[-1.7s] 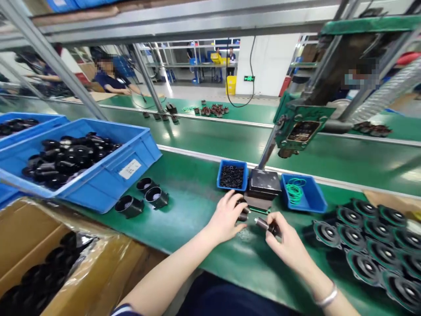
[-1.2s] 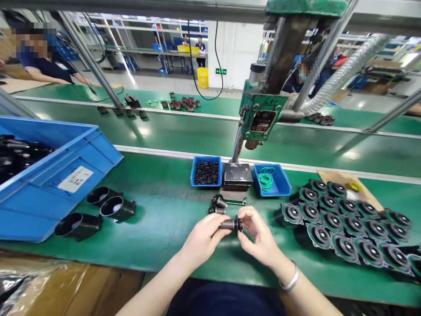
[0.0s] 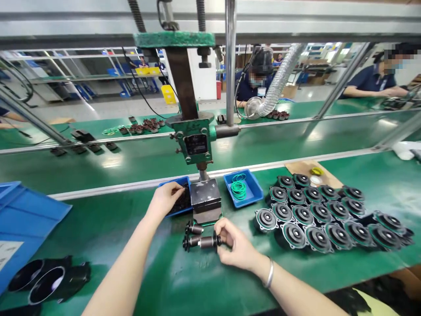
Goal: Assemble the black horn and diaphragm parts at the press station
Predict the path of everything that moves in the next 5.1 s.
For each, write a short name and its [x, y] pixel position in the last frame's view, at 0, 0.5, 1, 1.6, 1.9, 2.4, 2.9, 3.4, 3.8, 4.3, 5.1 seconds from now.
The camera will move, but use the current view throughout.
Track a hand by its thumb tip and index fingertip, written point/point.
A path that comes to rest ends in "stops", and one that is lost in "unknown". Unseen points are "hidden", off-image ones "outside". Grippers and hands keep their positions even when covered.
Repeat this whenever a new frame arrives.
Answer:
cylindrical rotor with black disc: [210, 241] [209, 251] [209, 261] [202, 258] [202, 257] [208, 254] [214, 264] [207, 275] [209, 275] [214, 272] [220, 268]
black plastic cylindrical housing: [59, 284] [59, 284] [59, 284] [59, 284] [59, 284] [132, 282] [171, 267] [178, 283] [186, 285] [205, 285] [217, 272]
left hand: [184, 191]/[184, 194] [197, 247]/[198, 243] [195, 256]/[197, 251] [190, 254]/[194, 239] [149, 279]/[138, 258] [137, 288]/[131, 294] [175, 269]/[167, 262] [177, 276]/[180, 263] [186, 282]/[184, 264] [218, 292]/[211, 252] [224, 283]/[213, 253]
right hand: [220, 253]/[221, 237] [215, 259]/[222, 247] [220, 271]/[223, 258] [215, 268]/[214, 259] [211, 266]/[212, 256] [213, 263]/[217, 249] [219, 272]/[222, 257] [211, 285]/[217, 267] [210, 290]/[208, 273] [217, 285]/[212, 279] [262, 250]/[254, 273]

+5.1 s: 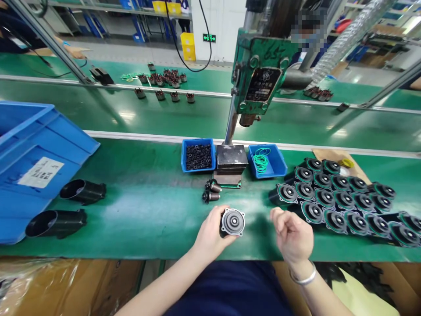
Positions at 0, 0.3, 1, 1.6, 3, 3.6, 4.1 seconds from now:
cylindrical rotor with black disc: [210, 197] [210, 197] [210, 197] [210, 197] [210, 197] [210, 197] [207, 205]
black plastic cylindrical housing: [232, 223] [231, 223] [232, 221] [232, 219] [238, 219] [291, 214] [293, 208]
green rubber O-ring: hidden hidden [267, 149] [265, 150] [236, 218] hidden hidden
left hand: [235, 233]/[230, 209] [234, 230]/[229, 209] [233, 228]/[229, 208] [235, 228]/[228, 206] [231, 236]/[229, 200] [225, 223]/[228, 204] [196, 209]/[209, 190]
right hand: [286, 214]/[273, 230] [284, 206]/[269, 215] [275, 146]/[272, 148] [269, 146]/[268, 148] [249, 237]/[246, 221] [282, 217]/[283, 204] [208, 209]/[200, 203]

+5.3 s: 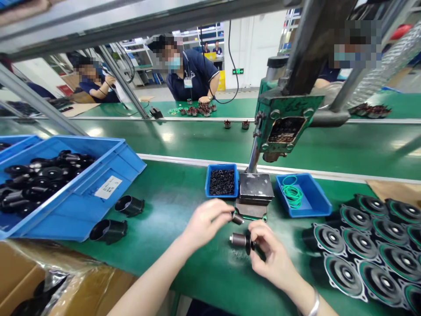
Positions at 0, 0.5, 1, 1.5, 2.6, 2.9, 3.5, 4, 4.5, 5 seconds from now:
cylindrical rotor with black disc: [241, 240] [245, 234] [249, 234] [252, 237] [252, 234] [251, 233] [253, 231] [252, 231] [270, 254] [262, 275]
black plastic cylindrical housing: [109, 231] [109, 231] [109, 231] [109, 231] [112, 231] [200, 257] [216, 244] [218, 247] [222, 238] [232, 262]
left hand: [229, 211]/[234, 210] [213, 180]/[217, 182] [244, 229]/[238, 227] [243, 224]/[242, 227] [129, 228]/[97, 221] [206, 272]/[200, 228] [233, 268]/[210, 217] [243, 265]/[212, 218] [226, 238]/[217, 233] [230, 252]/[234, 246]
right hand: [255, 249]/[255, 244] [256, 244]/[256, 239] [259, 246]/[264, 241] [261, 251]/[256, 251] [257, 246]/[263, 241] [255, 244]/[261, 240] [258, 244]/[264, 238] [256, 240]/[262, 236] [282, 270]/[287, 261] [272, 285]/[275, 273]

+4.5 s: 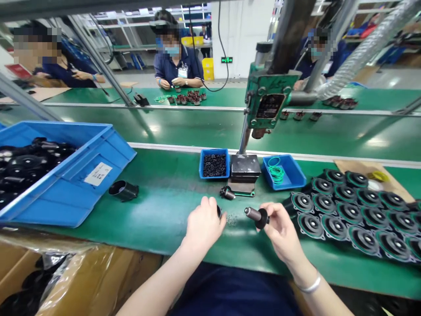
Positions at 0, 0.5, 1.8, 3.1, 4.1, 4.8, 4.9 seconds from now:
cylindrical rotor with black disc: [257, 216] [251, 232] hidden [240, 225] [242, 223] [273, 206] [284, 200]
black plastic cylindrical housing: [216, 212] [227, 223] [232, 232] [239, 226] [242, 225] [272, 207] [284, 202]
green rubber O-ring: hidden hidden hidden [273, 157] [242, 227] [273, 206] [284, 200]
left hand: [219, 211]/[212, 208] [224, 215]/[227, 213] unknown
right hand: [266, 225]/[270, 219] [258, 235]/[260, 229] [220, 231]/[211, 203] [279, 154]/[279, 156] [248, 239]/[246, 231] [305, 213]/[299, 206] [318, 201]/[312, 194]

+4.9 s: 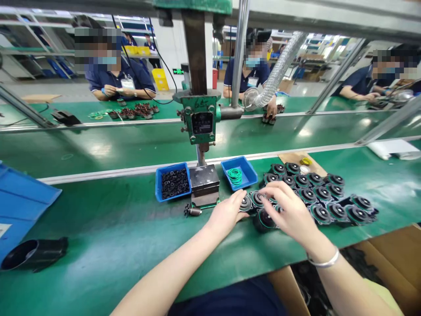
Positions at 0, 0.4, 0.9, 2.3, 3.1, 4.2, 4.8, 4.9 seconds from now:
cylindrical rotor with black disc: [192, 211] [192, 211] hidden [198, 223] [201, 221] [205, 221] [204, 218] [203, 217]
black plastic cylindrical housing: [35, 255] [35, 255] [35, 255] [35, 255] [35, 255] [35, 255] [149, 249] [159, 249]
left hand: [244, 215]/[246, 193] [220, 230]/[222, 214] [180, 236]/[175, 218] [169, 188]/[172, 189] [191, 217]/[190, 217] [165, 224]/[156, 207] [155, 258]/[136, 224] [165, 261]/[151, 223]
right hand: [265, 198]/[259, 194] [235, 184]/[237, 185] [189, 221]/[185, 222] [208, 228]/[205, 222] [211, 229]/[211, 219] [211, 228]/[213, 220] [209, 224]/[212, 216] [208, 223]/[211, 215]

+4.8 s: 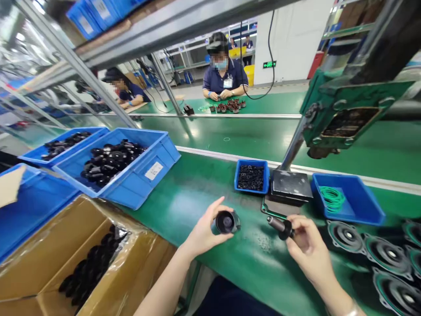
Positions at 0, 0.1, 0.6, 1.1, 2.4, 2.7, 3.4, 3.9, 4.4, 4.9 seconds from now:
cylindrical rotor with black disc: [280, 226] [280, 225] [281, 226] [291, 227] [312, 273] [302, 276] hidden hidden [279, 248] [281, 246]
black plastic cylindrical housing: [226, 223] [233, 228] [243, 230] [248, 228] [254, 235] [261, 247] [269, 252] [267, 256] [277, 251] [278, 248]
left hand: [229, 233]/[222, 198] [237, 242]/[232, 204] [258, 238]/[243, 208] [259, 245]/[243, 220] [257, 231]/[256, 221] [259, 235]/[261, 230] [280, 265]/[278, 234] [281, 263]/[279, 236] [283, 267]/[278, 235] [282, 261]/[280, 234]
right hand: [287, 237]/[293, 230] [286, 236]/[293, 230] [288, 236]/[294, 229] [297, 235]/[303, 228] [329, 287]/[324, 271] [320, 292]/[315, 275] [288, 260]/[283, 253] [250, 239]/[243, 214] [320, 266]/[303, 248] [340, 199]/[338, 197]

